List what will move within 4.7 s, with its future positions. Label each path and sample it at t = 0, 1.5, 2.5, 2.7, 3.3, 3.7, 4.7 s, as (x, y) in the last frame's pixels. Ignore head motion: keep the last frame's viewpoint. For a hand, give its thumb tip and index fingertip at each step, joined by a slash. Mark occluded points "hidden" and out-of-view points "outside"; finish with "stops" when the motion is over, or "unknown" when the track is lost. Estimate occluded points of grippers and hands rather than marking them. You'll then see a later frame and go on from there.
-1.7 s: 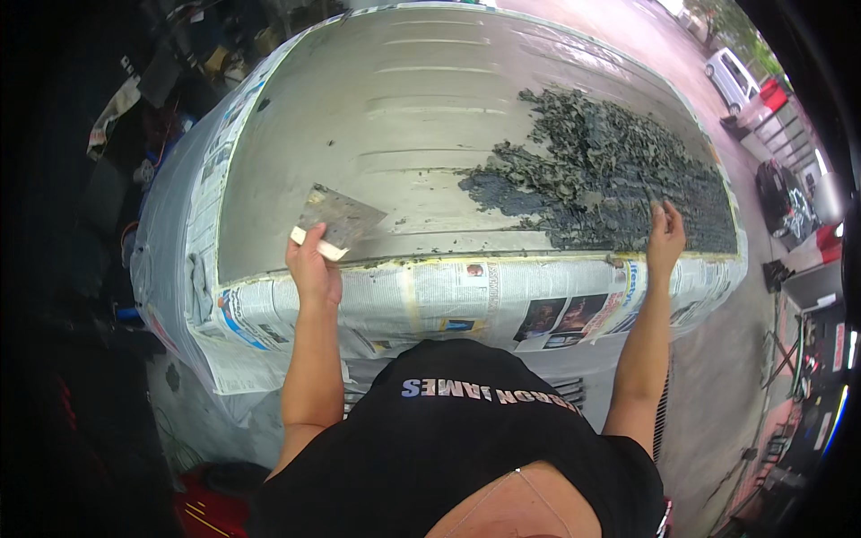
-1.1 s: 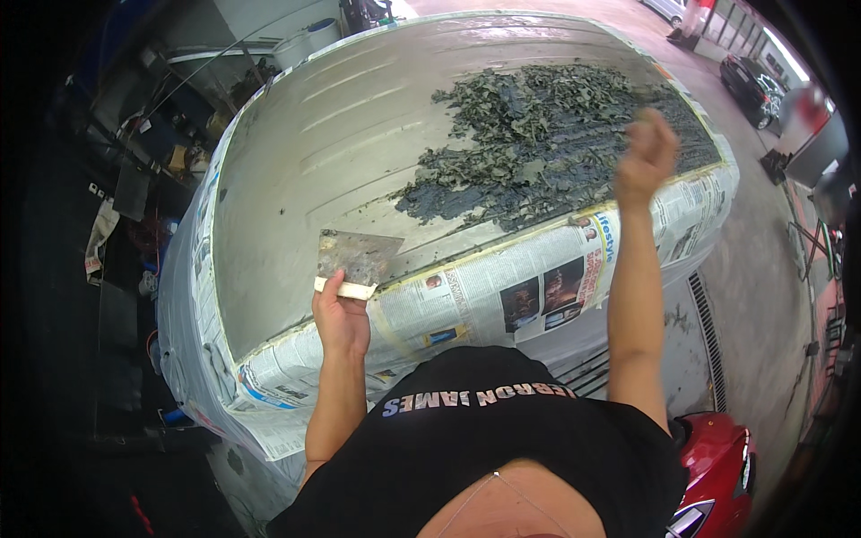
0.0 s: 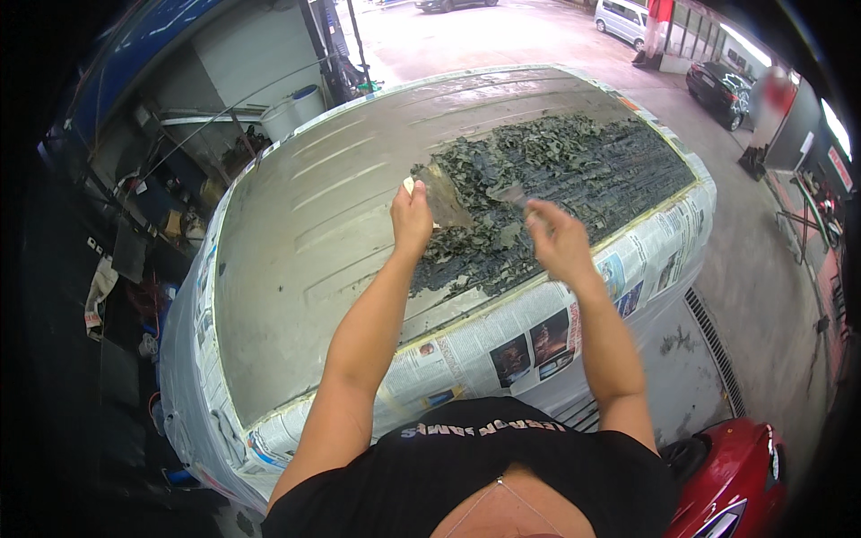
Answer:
wide metal scraper with white grip: (439, 198) (384, 215) (378, 232) (314, 257) (344, 301) (432, 284) (477, 252)
narrow putty knife with wooden handle: (517, 199) hidden (541, 99) (644, 95) (504, 244) (486, 311) hidden
left hand: (418, 184)/(422, 191) (358, 211)/(365, 209) (363, 236)/(369, 229) (298, 265)/(302, 254) (334, 318)/(340, 306) (422, 307)/(431, 298) (471, 282)/(483, 282)
right hand: (532, 220)/(532, 204) (546, 166)/(553, 170) (549, 109)/(553, 107) (616, 120)/(620, 109) (510, 272)/(518, 248) (463, 310)/(480, 295) (496, 285)/(495, 281)

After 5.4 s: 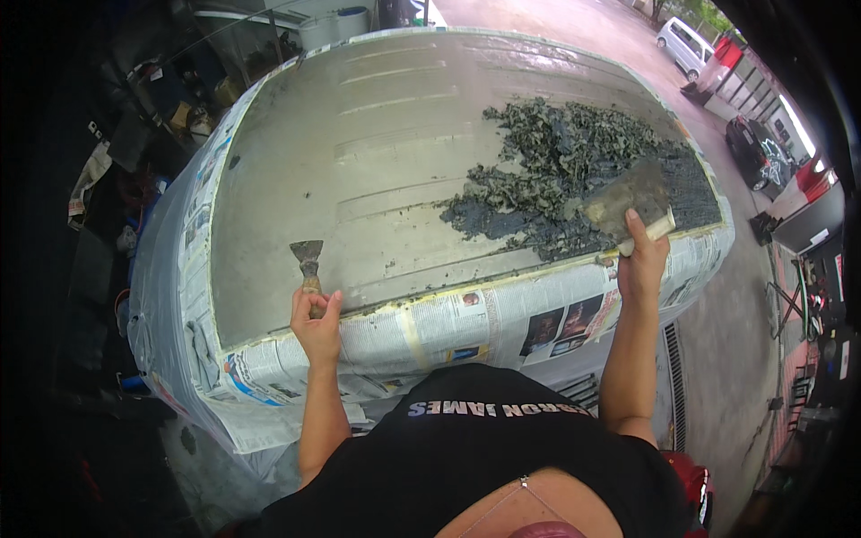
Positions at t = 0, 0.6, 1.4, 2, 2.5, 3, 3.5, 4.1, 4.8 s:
wide metal scraper with white grip: (632, 207) (498, 271) (487, 234) (461, 230) (480, 253) (490, 221) (474, 216) (474, 227) (416, 248)
narrow putty knife with wooden handle: (309, 268) (311, 286) (316, 288) (315, 289) (316, 291) (317, 292) (319, 290) stops
left hand: (336, 294)/(326, 308) (332, 310)/(328, 329) (333, 313)/(330, 332) (332, 313)/(329, 332) (334, 312)/(330, 331) stops
right hand: (634, 209)/(642, 192) (529, 276)/(509, 264) (512, 237)/(496, 228) (492, 237)/(473, 226) (507, 257)/(492, 250) (523, 224)/(500, 214) (502, 219)/(483, 206) (503, 237)/(480, 223) (450, 253)/(429, 237)

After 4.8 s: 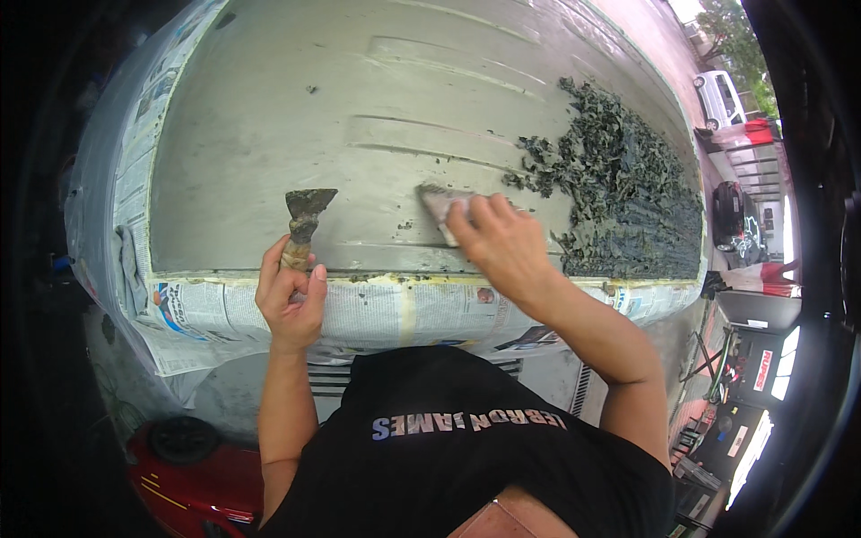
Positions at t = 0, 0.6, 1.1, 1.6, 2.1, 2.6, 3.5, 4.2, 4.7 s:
wide metal scraper with white grip: (441, 208) (519, 175) (557, 159) (534, 144) (503, 143) (523, 112) (662, 150) (544, 142) (612, 134)
right hand: (479, 229)/(464, 203) (535, 192)/(531, 164) (570, 170)/(570, 157) (551, 160)/(546, 146) (547, 158)/(520, 145) (552, 134)/(538, 117) (664, 153)/(666, 141) (573, 165)/(555, 148) (622, 152)/(618, 137)

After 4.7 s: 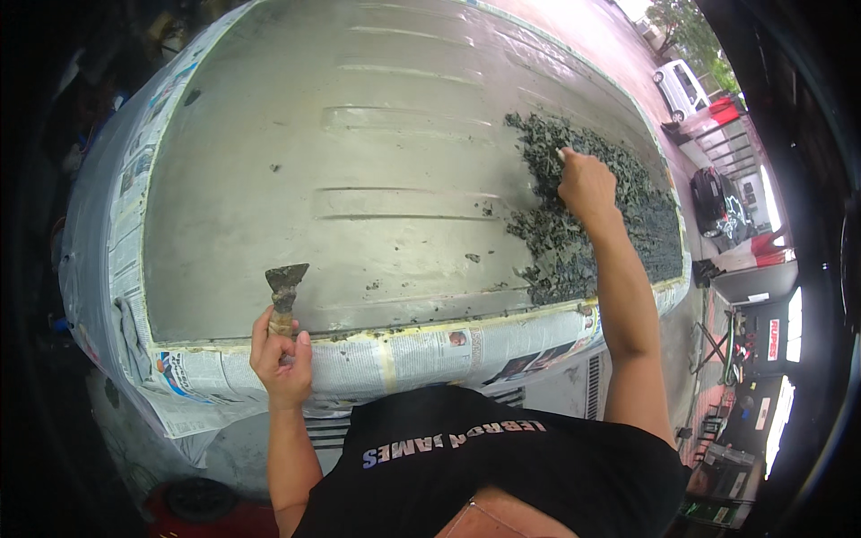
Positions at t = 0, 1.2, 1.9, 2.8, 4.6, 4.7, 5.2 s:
wide metal scraper with white grip: (561, 159) (510, 211) (512, 210) (550, 279) (609, 178) (629, 169) (571, 218)
right hand: (574, 174)/(568, 160) (526, 230)/(521, 214) (527, 227)/(522, 214) (565, 294)/(560, 279) (622, 192)/(617, 182) (636, 185)/(633, 175) (585, 232)/(580, 221)

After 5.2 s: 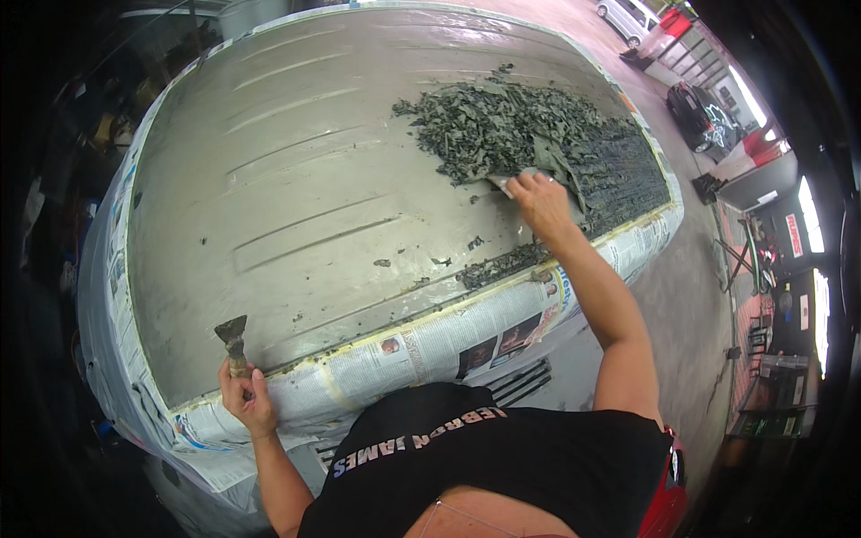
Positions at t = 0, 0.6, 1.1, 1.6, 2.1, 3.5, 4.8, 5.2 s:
wide metal scraper with white grip: (502, 183) (528, 138) (481, 128) (512, 135) (495, 151) (477, 177) (515, 187) (549, 151)
right hand: (522, 192)/(512, 183) (540, 144)/(528, 138) (503, 141)/(491, 134) (525, 142)/(513, 132) (506, 166)/(497, 160) (487, 189)/(485, 185) (528, 184)/(532, 192) (557, 153)/(556, 152)

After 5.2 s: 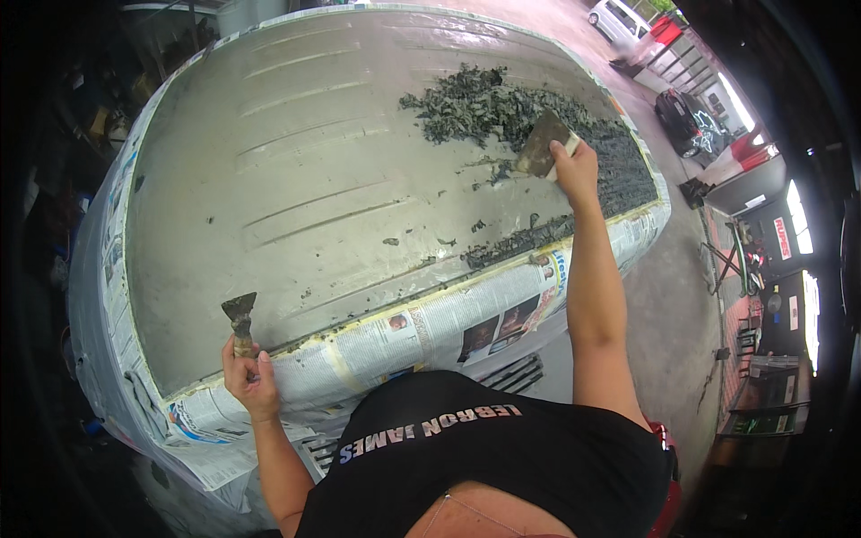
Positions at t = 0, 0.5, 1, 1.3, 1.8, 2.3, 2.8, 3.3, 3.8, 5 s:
wide metal scraper with white grip: (546, 145) (499, 167) (586, 151) (536, 206) (519, 206) (461, 233) (452, 252) (560, 163) (458, 267) (530, 228)
narrow putty knife with wooden handle: (241, 325) (242, 324) (231, 319) (222, 315) (216, 327) stops
left hand: (260, 353)/(256, 371) (260, 350)/(257, 369) (254, 343)/(250, 362) (249, 340)/(247, 354) (248, 345)/(247, 357) (247, 349)/(247, 362) stops
right hand: (553, 147)/(553, 146) (506, 181)/(491, 169) (584, 168)/(590, 165) (541, 221)/(547, 216) (533, 204)/(532, 205) (481, 258)/(477, 238) (469, 282)/(467, 266) (570, 181)/(569, 180) (477, 292)/(475, 276) (540, 252)/(536, 242)

